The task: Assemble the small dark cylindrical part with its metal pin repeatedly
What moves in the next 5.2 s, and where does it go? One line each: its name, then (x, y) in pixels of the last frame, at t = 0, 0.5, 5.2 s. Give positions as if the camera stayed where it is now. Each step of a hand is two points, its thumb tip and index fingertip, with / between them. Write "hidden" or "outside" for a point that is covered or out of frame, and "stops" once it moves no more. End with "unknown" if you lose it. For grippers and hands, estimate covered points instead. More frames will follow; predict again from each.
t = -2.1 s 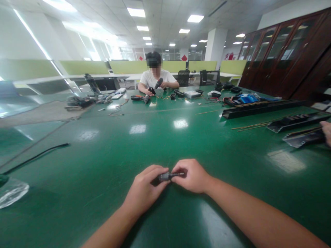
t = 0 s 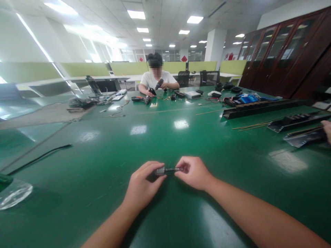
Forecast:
dark cylindrical part with metal pin: (162, 171) (150, 162) hidden
left hand: (164, 174)/(165, 166) (156, 163)/(151, 156) (132, 183)/(127, 171)
right hand: (177, 174)/(177, 172) (183, 154)/(184, 164) (175, 175)/(176, 174)

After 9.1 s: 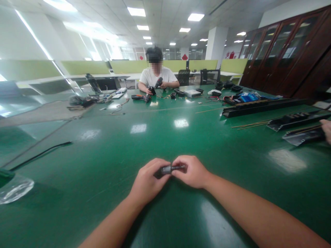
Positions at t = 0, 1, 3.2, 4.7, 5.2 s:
left hand: (168, 172)/(170, 167) (167, 171)/(168, 164) (146, 197)/(152, 182) unknown
right hand: (174, 173)/(172, 170) (176, 169)/(175, 167) (174, 162)/(176, 165) (172, 174)/(174, 174) (173, 175)/(174, 175)

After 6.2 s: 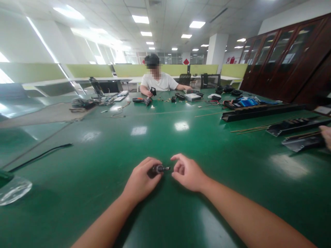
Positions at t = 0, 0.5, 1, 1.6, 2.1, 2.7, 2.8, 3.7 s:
left hand: (160, 172)/(163, 168) (163, 173)/(167, 167) (165, 174)/(169, 167) (167, 175)/(170, 167) (166, 176)/(169, 167) (165, 175)/(169, 166) stops
right hand: (174, 175)/(171, 162) (172, 179)/(169, 166) (170, 177)/(168, 171) stops

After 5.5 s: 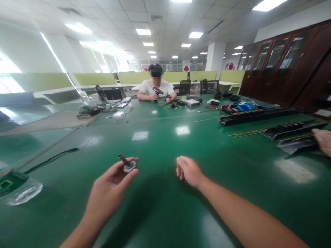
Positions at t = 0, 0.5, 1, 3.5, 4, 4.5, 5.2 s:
dark cylindrical part with metal pin: hidden hidden hidden hidden (132, 169) (161, 173) (163, 177)
right hand: (176, 158)/(178, 169) (174, 160)/(176, 171) (171, 168)/(174, 173) (164, 190)/(168, 188) (167, 179)/(171, 178) (173, 178)/(170, 169) (171, 181)/(167, 176)

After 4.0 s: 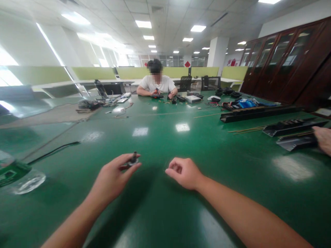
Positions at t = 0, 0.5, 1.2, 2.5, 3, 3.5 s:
dark cylindrical part with metal pin: (132, 161) (161, 167) stops
left hand: (140, 165)/(137, 158) (163, 171)/(163, 164) stops
right hand: (167, 172)/(170, 171) (172, 171)/(170, 162) (170, 174)/(166, 169) (170, 173)/(168, 170) stops

